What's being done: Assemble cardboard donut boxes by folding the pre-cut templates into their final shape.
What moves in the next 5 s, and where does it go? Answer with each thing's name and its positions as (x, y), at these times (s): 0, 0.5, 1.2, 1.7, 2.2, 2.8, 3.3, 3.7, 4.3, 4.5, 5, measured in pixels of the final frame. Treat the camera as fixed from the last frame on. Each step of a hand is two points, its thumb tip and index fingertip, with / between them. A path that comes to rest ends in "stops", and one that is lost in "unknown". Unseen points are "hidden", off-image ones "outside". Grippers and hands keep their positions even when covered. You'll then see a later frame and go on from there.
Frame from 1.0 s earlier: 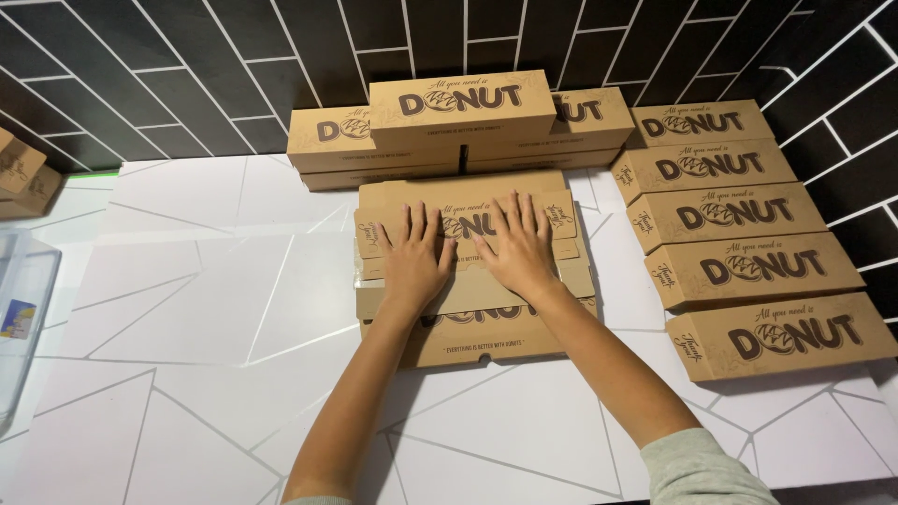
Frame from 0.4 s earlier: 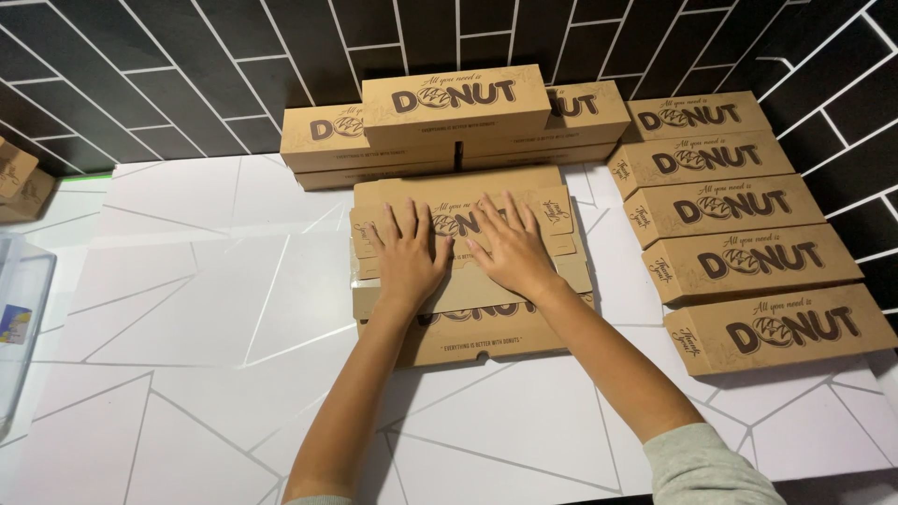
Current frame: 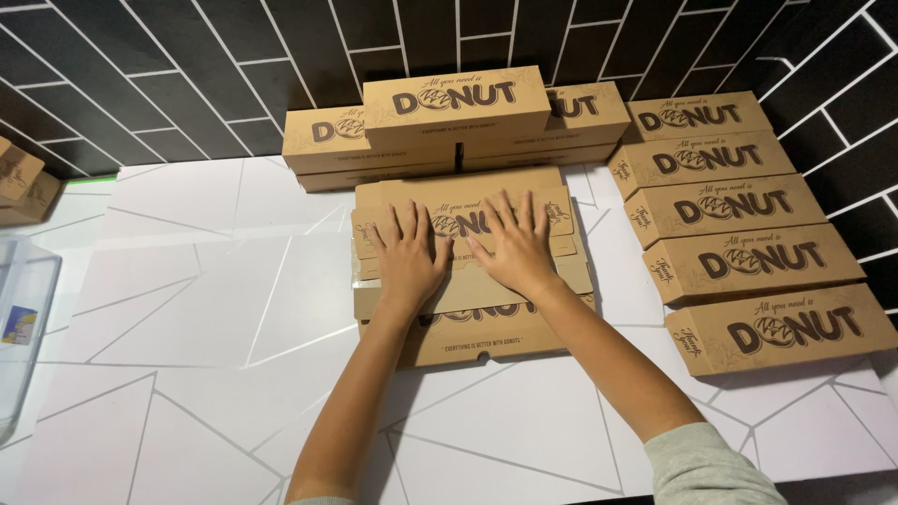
flat brown cardboard donut box template: (469, 258) (468, 258) (467, 257) (469, 255) (469, 257) (471, 277) (469, 287) (447, 300) (438, 310) (438, 313) (439, 319)
left hand: (450, 240)/(423, 208) (448, 239)/(431, 209) (454, 246)/(455, 211) (448, 237)/(416, 206) (457, 244)/(431, 208) (444, 289)/(431, 231) (425, 280)/(430, 248) (429, 204)/(428, 182) (445, 226)/(432, 191) (446, 228)/(431, 195) (449, 230)/(424, 197)
right hand: (468, 242)/(484, 202) (465, 247)/(468, 213) (465, 241)/(456, 213) (469, 233)/(498, 198) (464, 243)/(478, 204) (484, 286)/(488, 225) (487, 274)/(489, 240) (504, 219)/(501, 208) (501, 286)/(486, 245) (467, 264)/(454, 225) (487, 280)/(469, 240)

